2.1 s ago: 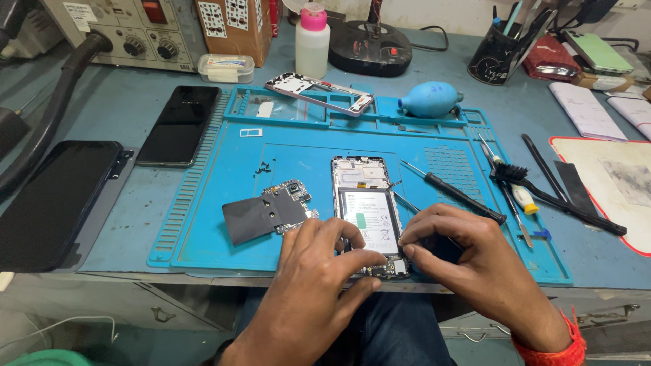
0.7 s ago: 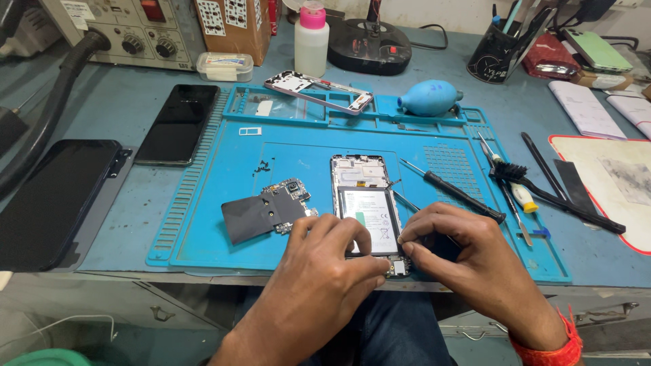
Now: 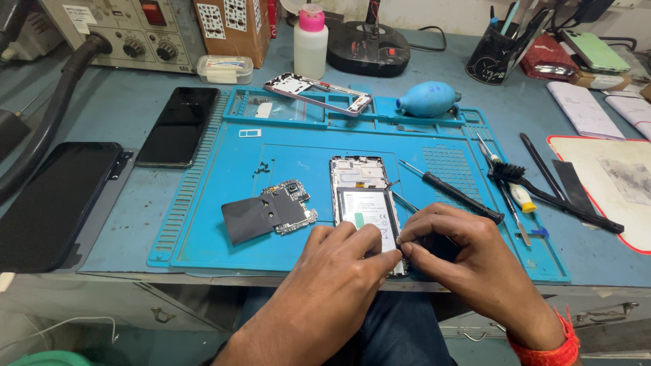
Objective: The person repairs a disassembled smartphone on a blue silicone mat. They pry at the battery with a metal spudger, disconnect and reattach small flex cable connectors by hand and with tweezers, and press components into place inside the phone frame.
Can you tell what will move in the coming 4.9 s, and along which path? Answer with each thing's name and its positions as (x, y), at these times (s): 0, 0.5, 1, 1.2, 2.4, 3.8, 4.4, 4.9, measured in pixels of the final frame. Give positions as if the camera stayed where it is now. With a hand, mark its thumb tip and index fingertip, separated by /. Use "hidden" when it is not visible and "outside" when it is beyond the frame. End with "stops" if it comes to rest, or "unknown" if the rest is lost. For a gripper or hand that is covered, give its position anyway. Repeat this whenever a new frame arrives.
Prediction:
left hand: (371, 280)/(397, 261) (365, 287)/(394, 265) (370, 281)/(391, 264) (365, 285)/(393, 268) (361, 290)/(374, 272) (376, 285)/(386, 267) stops
right hand: (408, 248)/(409, 243) (407, 250)/(408, 243) (406, 249)/(408, 244) (406, 249)/(408, 243) (403, 291)/(405, 260) (411, 289)/(411, 260) (412, 287)/(401, 255) (411, 293)/(400, 260)

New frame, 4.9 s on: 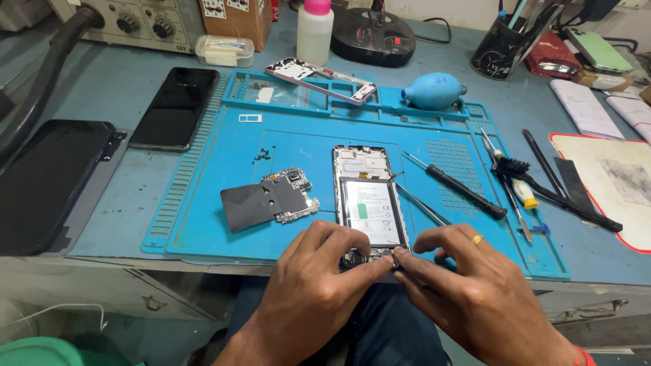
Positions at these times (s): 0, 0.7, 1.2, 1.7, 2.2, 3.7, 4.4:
opened smartphone chassis with white battery: (369, 206) (369, 206) (367, 199) (367, 197) (380, 215) (371, 211) (369, 209)
left hand: (371, 280)/(386, 262) (368, 278)/(388, 259) (365, 268)/(381, 246) (367, 270)/(371, 248) (384, 295)/(390, 276) (372, 290)/(382, 261) (366, 287)/(379, 261)
right hand: (409, 286)/(399, 253) (403, 281)/(396, 250) (403, 272)/(394, 242) (437, 277)/(437, 261) (420, 277)/(401, 267) (396, 266)/(391, 239) (389, 260)/(396, 239)

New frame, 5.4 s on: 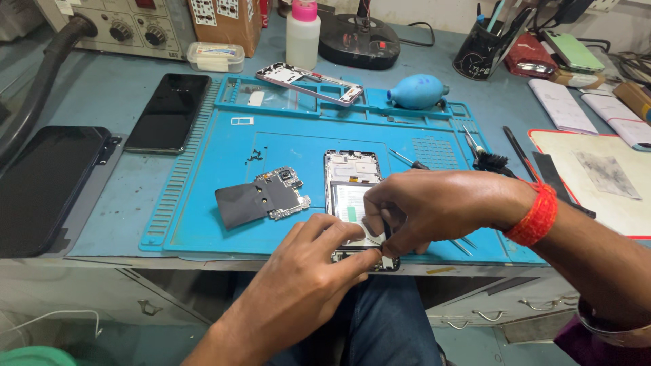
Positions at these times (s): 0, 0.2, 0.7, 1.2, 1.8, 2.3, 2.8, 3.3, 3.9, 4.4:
long metal tweezers: (459, 244) (459, 244) (459, 244) (459, 244) (459, 244) (425, 214) (429, 207) (462, 200) (462, 207) (466, 213)
left hand: (356, 278)/(374, 256) (359, 279)/(375, 258) (343, 278)/(371, 255) (338, 278)/(374, 250) (359, 286)/(376, 254) (356, 285)/(374, 257) (346, 281)/(376, 257) (355, 291)/(371, 249) (364, 288)/(370, 266) (365, 290)/(371, 267)
right hand: (381, 261)/(384, 237) (380, 261)/(381, 238) (379, 260)/(384, 236) (382, 258)/(385, 236) (401, 219)/(406, 211) (424, 228)/(430, 204) (432, 215)/(439, 213) (457, 208)/(462, 189) (455, 217)/(460, 196) (456, 225)/(462, 208)

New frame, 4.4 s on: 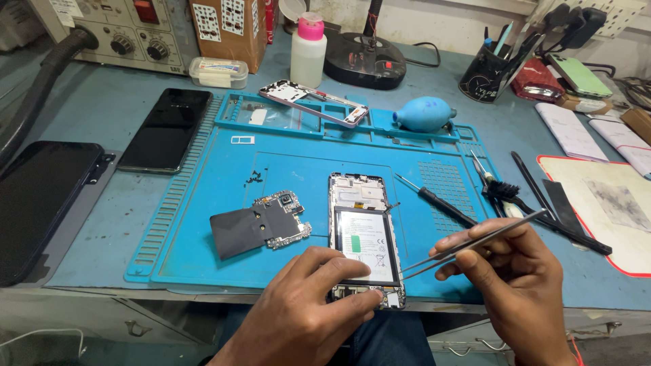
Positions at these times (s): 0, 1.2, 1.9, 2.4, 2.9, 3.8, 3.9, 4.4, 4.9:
long metal tweezers: (474, 242) (463, 260) (462, 259) (455, 263) (453, 263) (447, 265) (447, 265) (445, 265) (441, 264)
left hand: (366, 322)/(374, 297) (362, 309)/(371, 288) (355, 292)/(365, 263) (367, 295)/(368, 254) (370, 302)/(373, 251) (370, 303)/(374, 246) (370, 303)/(373, 246) (365, 296)/(372, 247) (365, 300)/(372, 245)
right hand: (463, 253)/(469, 235) (455, 269)/(467, 250) (451, 269)/(465, 249) (443, 276)/(456, 256) (440, 278)/(453, 258) (437, 279)/(448, 257) stops

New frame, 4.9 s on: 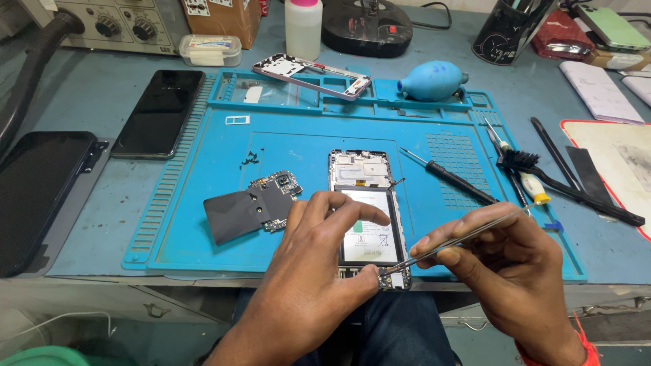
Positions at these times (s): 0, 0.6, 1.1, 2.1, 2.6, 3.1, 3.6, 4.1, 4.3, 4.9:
long metal tweezers: (454, 241) (453, 239) (457, 229) (460, 229) (460, 231) (461, 230) (475, 226) stops
left hand: (373, 279)/(379, 223) (370, 280)/(383, 220) (367, 276)/(392, 214) (366, 269)/(386, 214) (374, 274)/(387, 214) (381, 280)/(391, 212) (379, 273)/(392, 206) (388, 282)/(391, 211) (387, 280)/(390, 211) (385, 274)/(388, 211)
right hand: (446, 254)/(459, 231) (443, 256)/(457, 232) (446, 240)/(460, 218) (449, 244)/(462, 221) (450, 246)/(460, 224) (450, 246)/(462, 222) (460, 240)/(473, 216) stops

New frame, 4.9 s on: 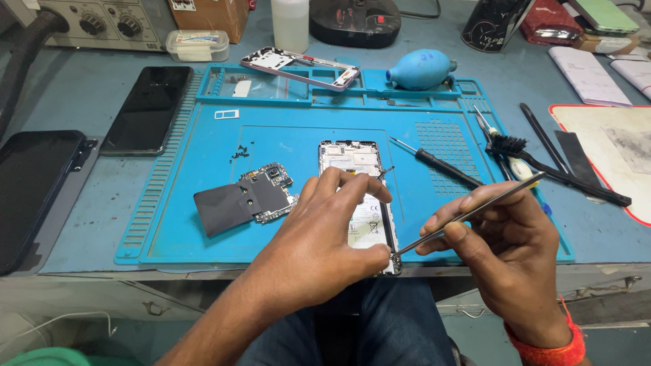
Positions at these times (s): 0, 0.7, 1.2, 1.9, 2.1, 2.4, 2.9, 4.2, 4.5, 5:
long metal tweezers: (469, 213) (484, 211) (494, 217) (496, 220) (494, 217) (496, 218) (495, 217) (489, 220) (487, 228) (494, 237)
left hand: (379, 263)/(380, 201) (380, 259)/(395, 196) (385, 268)/(407, 204) (392, 268)/(412, 207) (393, 268)/(413, 204) (388, 267)/(412, 203) (391, 269)/(414, 206) (390, 267)/(418, 209) (377, 266)/(415, 207) (381, 265)/(414, 210)
right hand: (454, 228)/(467, 203) (471, 221)/(484, 197) (478, 231)/(493, 205) (479, 233)/(493, 212) (478, 230)/(493, 208) (480, 229)/(494, 210) (478, 228)/(492, 210) (472, 234)/(485, 210) (465, 242)/(481, 217) (469, 248)/(487, 226)

